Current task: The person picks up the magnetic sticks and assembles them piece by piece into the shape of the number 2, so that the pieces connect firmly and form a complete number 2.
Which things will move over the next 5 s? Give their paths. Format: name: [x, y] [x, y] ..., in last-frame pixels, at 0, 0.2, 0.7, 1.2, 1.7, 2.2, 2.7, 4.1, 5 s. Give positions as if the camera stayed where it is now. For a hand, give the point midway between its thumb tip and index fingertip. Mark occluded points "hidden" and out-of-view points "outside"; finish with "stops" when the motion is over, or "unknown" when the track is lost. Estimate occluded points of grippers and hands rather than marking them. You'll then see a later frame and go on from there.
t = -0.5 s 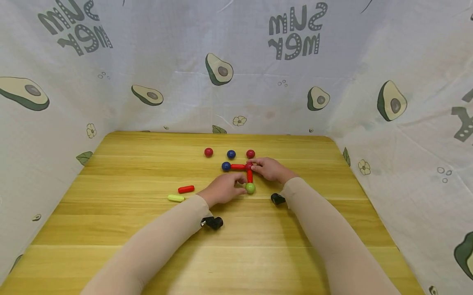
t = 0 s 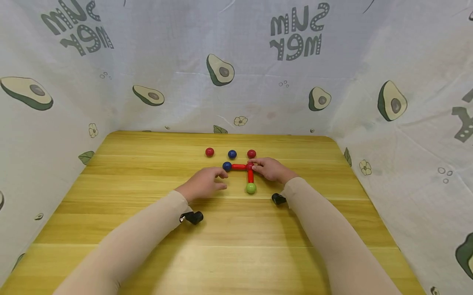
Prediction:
red magnetic stick: hidden hidden hidden [189, 189] [186, 190] [186, 190] [186, 189] [218, 187] [233, 187]
left hand: [236, 183] [225, 183] [206, 183] [197, 187] [191, 189] [191, 190] [192, 190] [225, 189] [240, 188]

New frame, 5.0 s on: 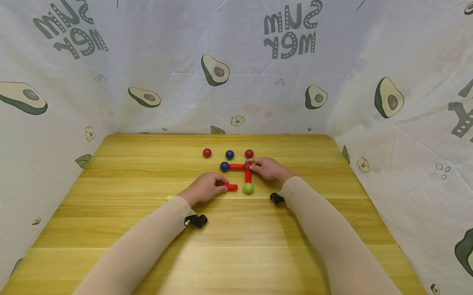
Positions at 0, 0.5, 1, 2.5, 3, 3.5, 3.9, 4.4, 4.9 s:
left hand: [237, 188] [242, 189] [243, 189] [242, 190] [242, 190] [242, 190] [242, 190] [222, 158] [218, 153]
right hand: [256, 165] [256, 165] [256, 165] [258, 164] [258, 178] [255, 188] stops

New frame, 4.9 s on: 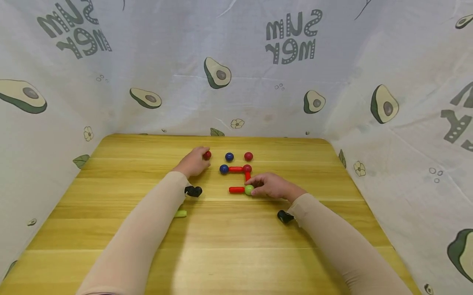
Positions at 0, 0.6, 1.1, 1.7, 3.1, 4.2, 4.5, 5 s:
red magnetic ball: [207, 155] [204, 159] [202, 162] [205, 175] [221, 190] [223, 190] [222, 190] [219, 190]
left hand: [218, 155] [215, 159] [213, 161] [216, 177] [231, 191] stops

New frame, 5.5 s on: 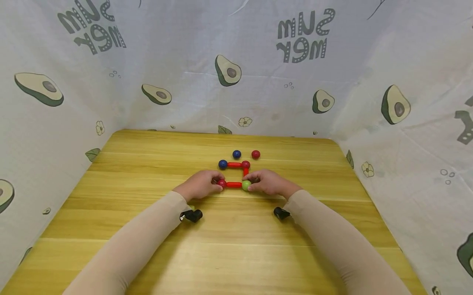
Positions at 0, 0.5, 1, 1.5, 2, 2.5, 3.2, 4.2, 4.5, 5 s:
yellow-green magnetic stick: [182, 194] [182, 194] [182, 194] [185, 194] [187, 193] [188, 191] [197, 188] [211, 191] [213, 192] [217, 192]
left hand: [233, 187] [221, 183] [199, 190] [195, 196] [196, 195] [197, 193] [205, 190] [221, 189] [224, 191] [225, 191]

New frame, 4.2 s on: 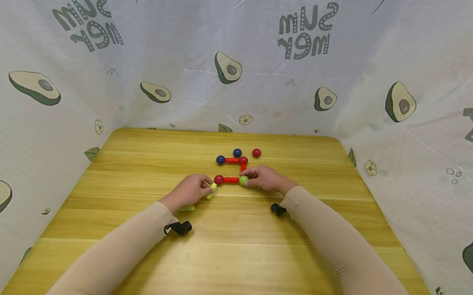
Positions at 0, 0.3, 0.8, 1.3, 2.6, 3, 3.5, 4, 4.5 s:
left hand: [222, 189] [224, 190] [226, 190] [226, 191] [227, 191] [226, 191] [222, 180] [227, 153] [241, 150]

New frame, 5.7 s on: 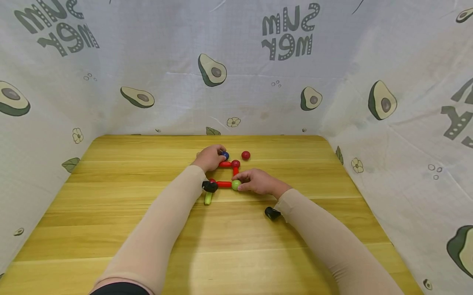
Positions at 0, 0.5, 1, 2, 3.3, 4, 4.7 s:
blue magnetic ball: [225, 156] [215, 151] [195, 164] [184, 193] [195, 201] [204, 207] [209, 208]
left hand: [234, 155] [224, 150] [204, 163] [194, 193] [205, 201] [215, 208] [219, 209]
right hand: [242, 186] [243, 184] [243, 184] [219, 182] stops

